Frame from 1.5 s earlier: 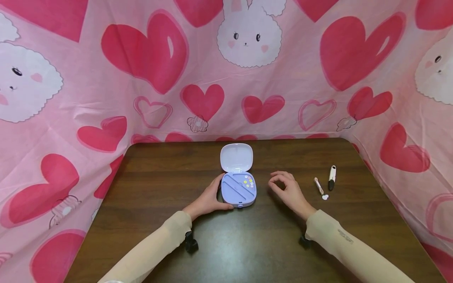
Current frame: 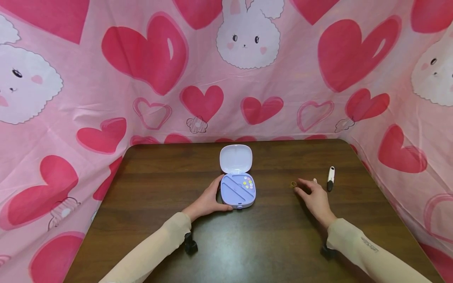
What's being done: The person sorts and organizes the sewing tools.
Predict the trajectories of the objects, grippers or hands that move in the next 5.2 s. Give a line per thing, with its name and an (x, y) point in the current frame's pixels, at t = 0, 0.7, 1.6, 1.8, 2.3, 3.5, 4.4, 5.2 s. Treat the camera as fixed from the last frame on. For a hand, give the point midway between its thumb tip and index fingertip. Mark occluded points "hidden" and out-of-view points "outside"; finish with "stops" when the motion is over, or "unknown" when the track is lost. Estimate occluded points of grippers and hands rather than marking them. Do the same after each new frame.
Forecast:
small yellow rubber band: (293, 185) (293, 183) (293, 183) (293, 183) (291, 184) (278, 184) (267, 184) (259, 183)
right hand: (299, 185) (296, 184) (294, 183) (295, 184) (293, 186) (279, 187) (268, 187) (259, 186)

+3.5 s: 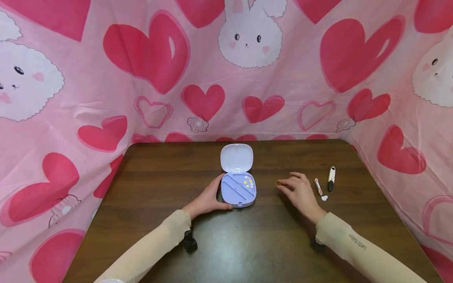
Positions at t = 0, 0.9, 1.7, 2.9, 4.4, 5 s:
small yellow rubber band: (278, 183) (268, 183) (259, 183) (239, 190) (235, 195) (235, 194)
right hand: (280, 186) (268, 186) (259, 186) (238, 195) (235, 197) (249, 192)

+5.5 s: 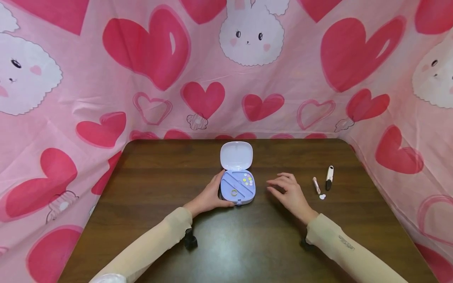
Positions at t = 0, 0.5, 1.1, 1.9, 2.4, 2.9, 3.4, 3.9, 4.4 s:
pink seam ripper: (316, 185) (316, 185) (316, 185) (316, 185) (316, 184) (316, 184) (306, 182) (296, 181) (286, 179)
right hand: (269, 188) (291, 187) (314, 186) (319, 192) (323, 191) (323, 191) (315, 189) (304, 186) (294, 184)

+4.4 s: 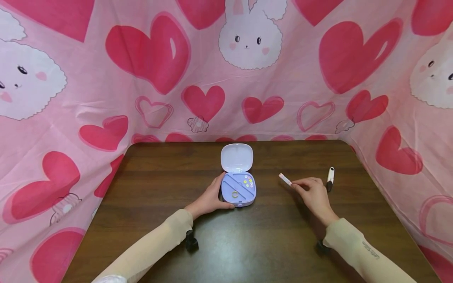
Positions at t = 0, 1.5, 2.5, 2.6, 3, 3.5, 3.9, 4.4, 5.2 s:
pink seam ripper: (286, 180) (259, 182) (238, 190) (237, 190) (236, 189) (234, 191) stops
right hand: (294, 185) (265, 187) (244, 196) (243, 196) (241, 195) stops

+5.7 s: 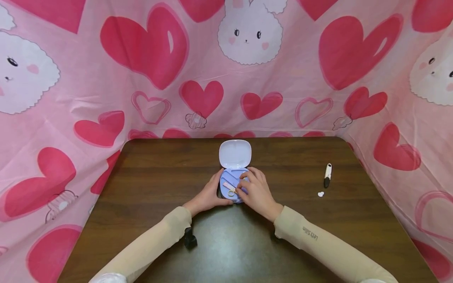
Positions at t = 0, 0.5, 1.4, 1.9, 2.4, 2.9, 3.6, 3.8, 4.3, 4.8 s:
right hand: (237, 192) (239, 190) (241, 189) (257, 190) (280, 191) (297, 191) (316, 194) (319, 196) stops

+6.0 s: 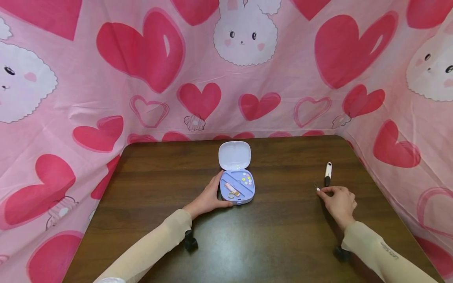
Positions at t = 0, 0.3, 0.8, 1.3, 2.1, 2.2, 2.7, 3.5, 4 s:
small white needle threader: (318, 189) (318, 190) (316, 189) (309, 185) (282, 179) (279, 179) (269, 178) (251, 182) (248, 181)
right hand: (322, 194) (321, 195) (321, 192) (314, 188) (286, 181) (283, 181) (272, 179) (252, 183) (249, 182)

